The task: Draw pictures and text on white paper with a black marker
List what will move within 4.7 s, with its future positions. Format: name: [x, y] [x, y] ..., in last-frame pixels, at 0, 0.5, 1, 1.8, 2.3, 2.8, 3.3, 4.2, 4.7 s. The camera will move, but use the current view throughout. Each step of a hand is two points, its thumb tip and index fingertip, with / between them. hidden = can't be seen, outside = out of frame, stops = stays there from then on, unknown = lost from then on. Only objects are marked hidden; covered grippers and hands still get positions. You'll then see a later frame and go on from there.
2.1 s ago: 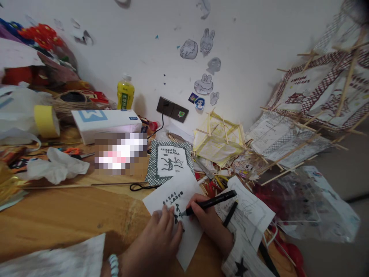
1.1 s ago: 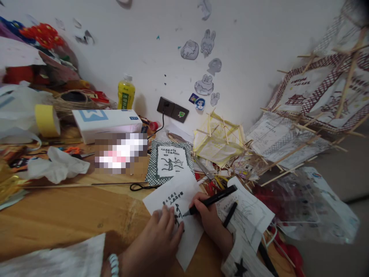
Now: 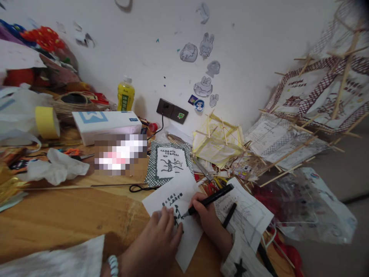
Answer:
black marker: [210, 200] [214, 197] [217, 201] [212, 209] [211, 207] [211, 207] [219, 206] [209, 208] [210, 207]
white paper with plant drawing and text: [175, 214] [175, 214] [174, 206] [177, 205] [178, 205] [178, 205] [177, 205] [174, 214] [174, 215]
left hand: [178, 244]/[180, 225] [176, 244]/[180, 225] [181, 247]/[179, 224] [176, 249]/[184, 222] [169, 250]/[184, 222] [171, 247]/[184, 221] [178, 251]/[184, 224] [171, 260]/[182, 221] [171, 257]/[182, 220]
right hand: [192, 202]/[192, 210] [198, 194]/[197, 202] [203, 192]/[195, 194] [187, 210]/[189, 217] [187, 210]/[189, 217] [188, 209]/[190, 216] [194, 201]/[193, 207] [185, 204]/[184, 206] [186, 205]/[186, 208]

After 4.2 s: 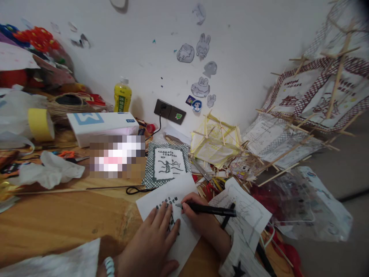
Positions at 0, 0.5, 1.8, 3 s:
black marker: [208, 209] [208, 209] [209, 208] [212, 203]
left hand: [169, 263]/[180, 223] [169, 260]/[180, 222] [175, 258]/[179, 223] [173, 255]/[179, 222]

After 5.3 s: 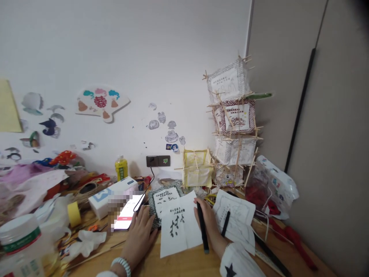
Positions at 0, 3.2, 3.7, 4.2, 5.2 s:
black marker: [202, 225] hidden hidden [234, 210] [211, 223]
white paper with plant drawing and text: [180, 224] [188, 229] [188, 231] [187, 246] [184, 246]
left hand: [153, 226]/[155, 216] [182, 259]/[183, 266] outside/[199, 265] [204, 276]/[203, 267] outside/[205, 267]

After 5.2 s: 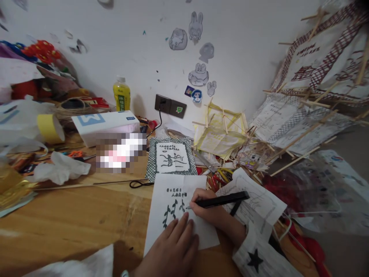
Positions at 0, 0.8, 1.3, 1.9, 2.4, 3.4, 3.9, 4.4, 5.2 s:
black marker: [219, 201] [219, 201] [218, 200] [218, 196] [218, 196] [217, 194] [219, 193] [218, 193] [219, 199]
right hand: [191, 204]/[193, 208] [191, 206]/[194, 209] [191, 206]/[196, 211] [193, 203]/[198, 209] [194, 205]/[199, 210] [197, 206]/[200, 210] [197, 204]/[200, 209] [198, 204]/[200, 208] [192, 203]/[194, 207]

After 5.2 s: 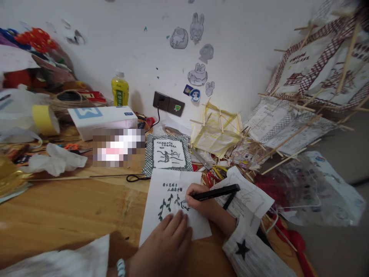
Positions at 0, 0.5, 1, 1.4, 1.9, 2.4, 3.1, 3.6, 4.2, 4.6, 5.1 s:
black marker: [212, 194] [212, 194] [212, 192] [212, 191] [212, 190] [213, 191] [222, 193] [213, 194] [213, 205] [211, 208] [211, 200]
white paper with plant drawing and text: [175, 206] [175, 206] [175, 206] [175, 206] [175, 206] [175, 206] [170, 202] [171, 200] [174, 199] stops
left hand: [185, 251]/[190, 232] [185, 250]/[190, 232] [184, 249]/[190, 231] [187, 251]/[190, 233] [188, 251]/[190, 231] [189, 251]/[191, 232] [178, 251]/[189, 226] [174, 251]/[189, 225] [188, 249]/[192, 227] stops
right hand: [187, 197]/[188, 201] [187, 197]/[189, 201] [189, 197]/[191, 202] [190, 197]/[191, 202] [192, 198]/[194, 202] [190, 197]/[192, 201] [193, 187]/[194, 190] [187, 196]/[186, 200] [188, 195]/[188, 191] [184, 201]/[182, 196] [185, 201]/[183, 204]

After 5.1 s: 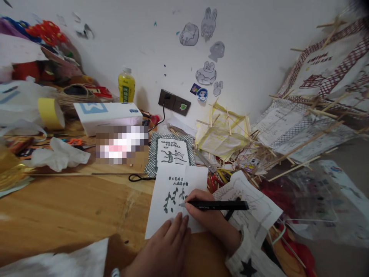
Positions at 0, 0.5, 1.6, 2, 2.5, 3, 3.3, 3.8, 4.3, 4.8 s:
black marker: [216, 205] [214, 207] [215, 206] [215, 206] [216, 207] [215, 207] [215, 206] [225, 206] [215, 201] [212, 203]
white paper with plant drawing and text: [179, 200] [179, 200] [179, 200] [179, 200] [179, 200] [179, 200] [179, 200] [179, 203] [164, 205] [164, 203]
right hand: [187, 205]/[186, 207] [187, 206]/[185, 209] [189, 203]/[188, 207] [188, 205]/[187, 209] [188, 207]/[186, 211] [187, 209]/[185, 213] [188, 206]/[186, 211] [199, 187]/[199, 184] [192, 200]/[187, 200] [188, 204]/[184, 207]

